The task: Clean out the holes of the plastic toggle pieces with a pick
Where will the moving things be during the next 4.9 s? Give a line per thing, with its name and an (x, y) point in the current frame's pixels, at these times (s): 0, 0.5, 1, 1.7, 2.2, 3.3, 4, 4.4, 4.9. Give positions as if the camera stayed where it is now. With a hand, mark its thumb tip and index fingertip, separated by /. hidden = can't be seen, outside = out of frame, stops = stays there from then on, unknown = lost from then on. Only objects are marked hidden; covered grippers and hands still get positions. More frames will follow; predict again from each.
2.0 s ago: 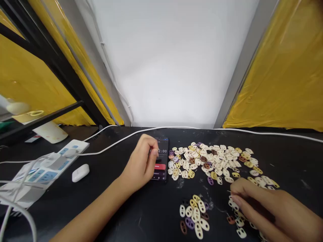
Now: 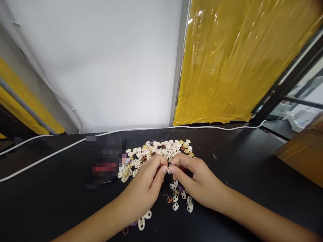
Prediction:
metal pick with red handle: (183, 169) (183, 167) (183, 168) (184, 161) (184, 162) (191, 163) (184, 162) (185, 174) (178, 186)
cream plastic toggle piece: (169, 169) (170, 167) (170, 167) (170, 162) (169, 165) hidden hidden hidden hidden
cream plastic toggle piece: hidden hidden hidden hidden hidden hidden (174, 162) (167, 180) (160, 182)
left hand: (167, 165)/(165, 176) (167, 166)/(167, 177) (167, 166)/(166, 178) (157, 161)/(166, 164) (167, 167)/(170, 160) (152, 189)/(159, 196) (152, 187)/(159, 195) (165, 188)/(166, 176) (164, 184)/(164, 175)
right hand: (171, 168)/(172, 175) (173, 167)/(175, 173) (174, 169)/(176, 175) (171, 159)/(176, 172) (172, 162)/(175, 170) (182, 170)/(188, 174) (177, 163)/(172, 166) (165, 177)/(170, 184) (171, 184)/(172, 191)

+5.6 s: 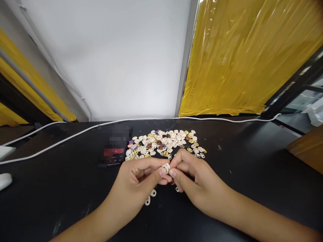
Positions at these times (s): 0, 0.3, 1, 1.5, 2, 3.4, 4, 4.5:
metal pick with red handle: (184, 173) (184, 167) (191, 155) (193, 161) (185, 146) (183, 168) stops
cream plastic toggle piece: (167, 168) (166, 169) (159, 166) hidden hidden hidden hidden hidden
cream plastic toggle piece: hidden hidden hidden hidden (175, 144) (166, 164) (162, 159) (162, 161)
left hand: (171, 171)/(175, 163) (170, 171)/(175, 163) (162, 162)/(165, 163) (157, 173)/(161, 182) (159, 173)/(168, 174) (175, 169)/(169, 167) (164, 161)/(166, 155) (164, 163)/(165, 155)
right hand: (171, 170)/(174, 174) (169, 165)/(173, 174) (176, 157)/(180, 165) (182, 167)/(194, 172) (179, 146)/(177, 147) (168, 168)/(171, 169) (178, 165)/(171, 167) (178, 167)/(174, 171)

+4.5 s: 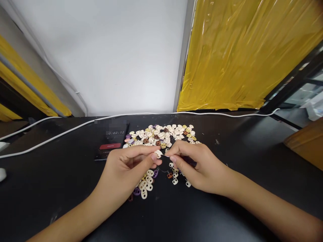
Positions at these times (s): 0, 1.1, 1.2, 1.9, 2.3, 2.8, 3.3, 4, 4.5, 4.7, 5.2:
metal pick with red handle: (180, 159) (180, 156) (180, 156) (183, 152) (191, 152) (177, 141) (179, 142) (178, 157) (180, 161) (182, 167) (182, 163)
cream plastic toggle piece: hidden hidden hidden hidden hidden (167, 141) (169, 142) (158, 154) (160, 158) (163, 167) (162, 160)
left hand: (160, 156)/(162, 149) (165, 156)/(166, 154) (166, 158)/(168, 156) (158, 158)/(160, 160) (152, 164)/(157, 174) (155, 164)/(161, 170) (155, 162)/(161, 163) (162, 158)/(165, 152) (164, 161)/(168, 155) (162, 168)/(174, 166) (167, 164)/(170, 159)
right hand: (174, 160)/(170, 165) (165, 155)/(165, 161) (165, 154)/(166, 162) (170, 154)/(178, 161) (181, 161)/(190, 164) (169, 143)/(170, 141) (172, 144)/(173, 142) (168, 154)/(170, 159) (172, 162)/(170, 166) (173, 170)/(173, 174) (169, 166)/(168, 167)

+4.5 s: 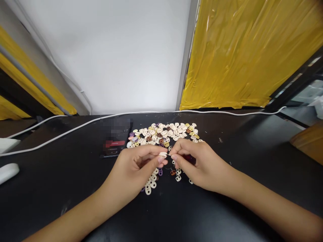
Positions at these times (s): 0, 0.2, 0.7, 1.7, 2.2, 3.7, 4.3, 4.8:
metal pick with red handle: (183, 158) (185, 164) (185, 160) (192, 146) (173, 143) (179, 159) stops
cream plastic toggle piece: (163, 155) (166, 164) (166, 157) hidden hidden hidden hidden hidden
yellow plastic toggle piece: hidden hidden hidden hidden hidden (166, 162) (160, 149) (161, 150)
left hand: (167, 158)/(171, 153) (166, 165)/(177, 163) (171, 161)/(173, 156) (158, 161)/(160, 170) (156, 160)/(162, 163) (169, 167)/(166, 171) (161, 149)/(161, 156) (163, 152)/(163, 156)
right hand: (175, 159)/(173, 163) (176, 166)/(176, 171) (172, 163)/(171, 164) (180, 151)/(188, 154) (168, 145)/(170, 147) (170, 169)/(168, 163) (173, 158)/(173, 160) (172, 158)/(173, 159)

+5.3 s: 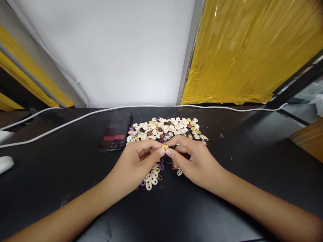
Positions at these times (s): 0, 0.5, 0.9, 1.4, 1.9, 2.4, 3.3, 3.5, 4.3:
metal pick with red handle: (183, 152) (183, 153) hidden hidden hidden hidden (184, 136) (184, 134) (187, 150)
cream plastic toggle piece: hidden hidden hidden hidden hidden hidden (177, 133) (177, 133) (166, 151)
left hand: (168, 152)/(169, 156) (168, 149)/(167, 162) (166, 146)/(166, 161) (165, 145)/(167, 158) (169, 148)/(168, 160) (158, 158)/(164, 162) (161, 152)/(167, 147) (162, 151)/(167, 147) (172, 155)/(171, 148)
right hand: (168, 152)/(166, 150) (168, 154)/(169, 157) (164, 152)/(169, 152) (166, 146)/(170, 146) (169, 145)/(168, 149) (183, 156)/(184, 163) (180, 134)/(176, 134) (180, 134)/(177, 134) (178, 157)/(174, 156)

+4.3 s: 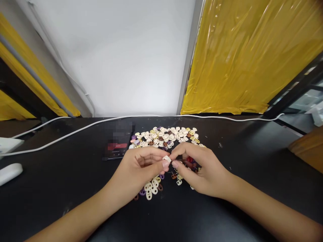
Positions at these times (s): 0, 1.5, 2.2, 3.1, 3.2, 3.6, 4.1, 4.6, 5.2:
metal pick with red handle: (186, 159) (184, 164) (185, 157) (193, 153) (192, 153) (189, 154) (192, 154) (190, 156) (190, 157)
left hand: (171, 164)/(171, 157) (169, 161)/(171, 157) (173, 163)/(177, 158) (155, 158)/(158, 165) (153, 161)/(157, 167) (160, 167)/(165, 170) (161, 167)/(165, 171) (162, 166)/(169, 169) (166, 165)/(166, 173)
right hand: (178, 166)/(173, 165) (176, 165)/(175, 171) (173, 159)/(179, 169) (182, 163)/(187, 168) (181, 163)/(186, 168) (180, 162)/(183, 166) (180, 161)/(186, 167) stops

